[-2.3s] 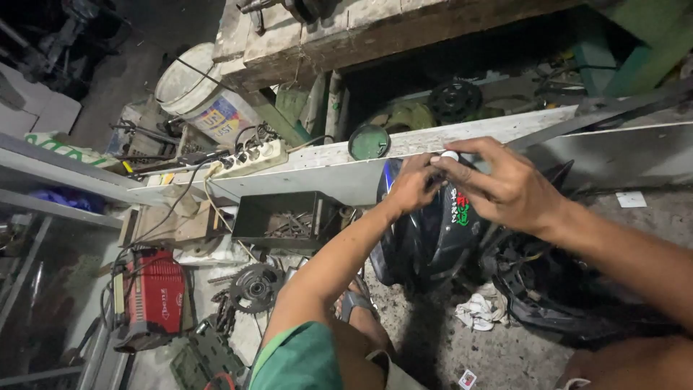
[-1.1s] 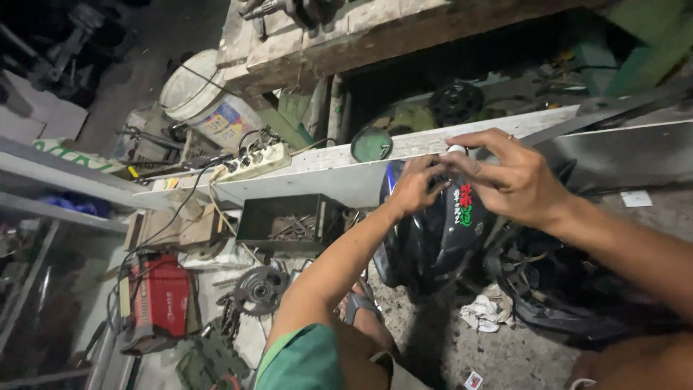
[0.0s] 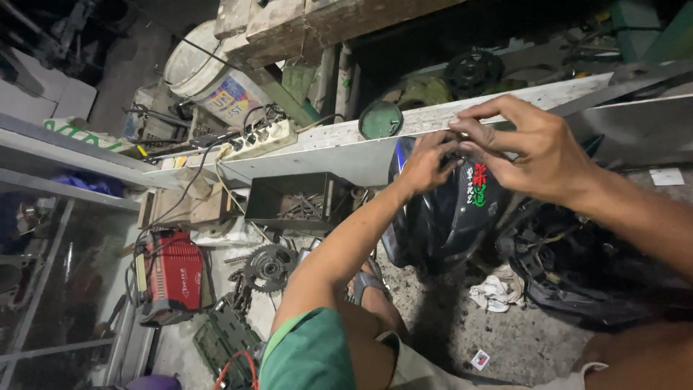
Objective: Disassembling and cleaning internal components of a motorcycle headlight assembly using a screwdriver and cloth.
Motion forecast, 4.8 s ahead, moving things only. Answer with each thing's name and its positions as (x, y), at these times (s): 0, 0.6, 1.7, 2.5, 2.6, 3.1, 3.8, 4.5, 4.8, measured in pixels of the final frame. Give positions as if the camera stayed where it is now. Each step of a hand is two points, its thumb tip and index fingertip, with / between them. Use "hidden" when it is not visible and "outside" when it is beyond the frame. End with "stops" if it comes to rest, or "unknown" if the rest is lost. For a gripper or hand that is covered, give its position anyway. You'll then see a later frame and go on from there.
black-handled screwdriver: (459, 141) (461, 148) (464, 144) (468, 138) (468, 139) (465, 137) (459, 139) (469, 127) (463, 132)
right hand: (473, 152)/(456, 133) (467, 160)/(453, 137) (477, 154)/(467, 132) (486, 145)/(470, 126) (489, 148)/(466, 126) (472, 148)/(458, 126) (466, 147)/(449, 125) (473, 136)/(463, 109) (477, 138)/(463, 113)

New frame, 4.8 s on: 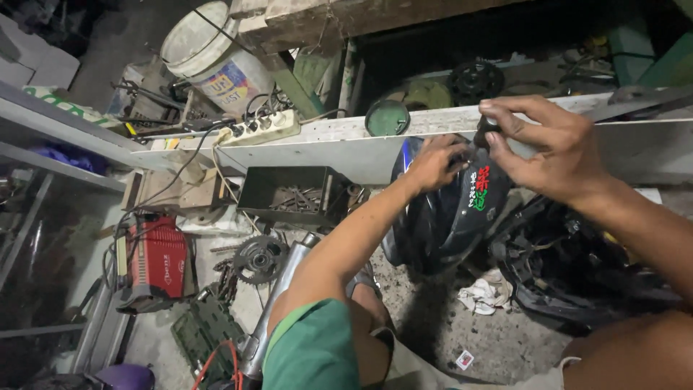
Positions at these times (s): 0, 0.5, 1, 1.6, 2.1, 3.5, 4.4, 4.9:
right hand: (495, 140)/(485, 114) (487, 147)/(482, 118) (489, 139)/(482, 122) (489, 151)/(473, 124) (491, 129)/(484, 105) (494, 125)/(492, 100) (490, 128)/(486, 107) (494, 125)/(491, 104)

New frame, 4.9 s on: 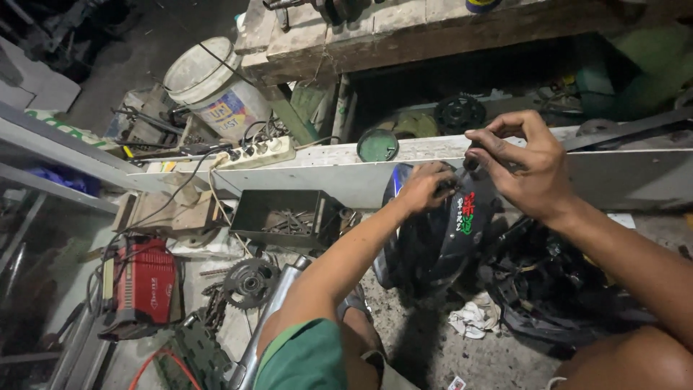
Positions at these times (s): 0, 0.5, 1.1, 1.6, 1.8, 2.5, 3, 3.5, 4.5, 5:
right hand: (474, 155)/(470, 137) (472, 147)/(470, 128) (473, 148)/(470, 130) (474, 148)/(472, 129) (475, 149)/(476, 127) (469, 168)/(460, 151) (466, 157)/(464, 136) stops

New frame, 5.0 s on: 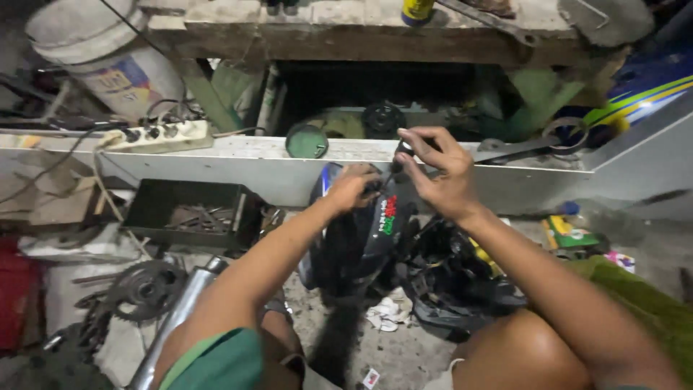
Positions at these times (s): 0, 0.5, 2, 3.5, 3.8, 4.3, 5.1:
black-handled screwdriver: (397, 164) (402, 162) (398, 161) (379, 167) stops
right hand: (399, 155)/(399, 134) (402, 152)/(405, 132) (409, 168)/(411, 143) (390, 183)/(383, 168) (383, 186)/(381, 168) (395, 179)/(381, 159) (380, 183)/(377, 168)

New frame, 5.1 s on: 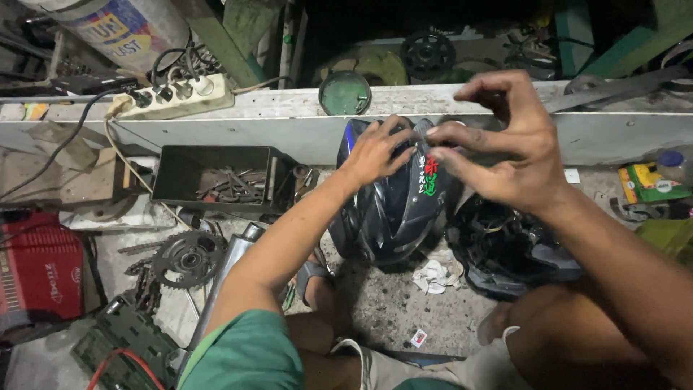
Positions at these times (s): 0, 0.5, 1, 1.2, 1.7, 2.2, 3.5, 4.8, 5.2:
black-handled screwdriver: (436, 136) (436, 129) (447, 130) (444, 130) (445, 124) stops
right hand: (439, 157)/(437, 138) (444, 146)/(443, 119) (459, 148)/(446, 113) (450, 149)/(448, 126) (457, 138)/(451, 110) (461, 148)/(452, 118) (452, 134)/(459, 108) (459, 132)/(459, 104) (452, 138)/(457, 111)

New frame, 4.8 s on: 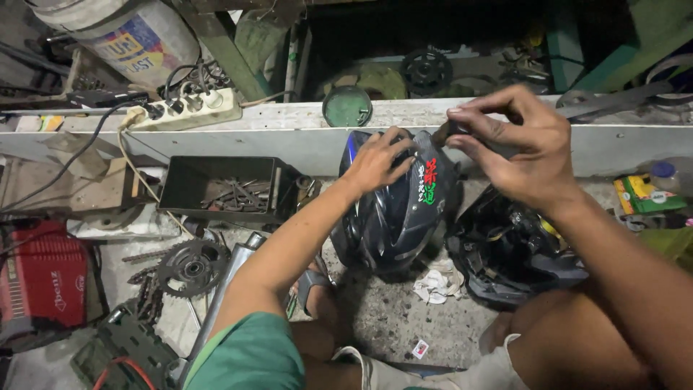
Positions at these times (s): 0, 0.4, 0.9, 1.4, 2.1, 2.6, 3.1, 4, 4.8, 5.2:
black-handled screwdriver: (445, 132) (444, 135) (450, 131) (452, 134) (489, 130) (531, 187) hidden hidden (492, 169) (499, 166)
left hand: (408, 160)/(414, 146) (408, 160)/(415, 146) (407, 160)/(413, 145) (408, 159)/(414, 146) (410, 161)/(414, 146) (412, 164)/(413, 148) (411, 169)/(413, 138) stops
right hand: (456, 143)/(455, 117) (449, 149)/(453, 123) (464, 137)/(457, 112) (463, 148)/(456, 116) (519, 111)/(528, 42) (426, 161)/(430, 162) (422, 162)/(429, 162) (418, 158)/(428, 158) (423, 170)/(420, 153) (431, 162)/(428, 155)

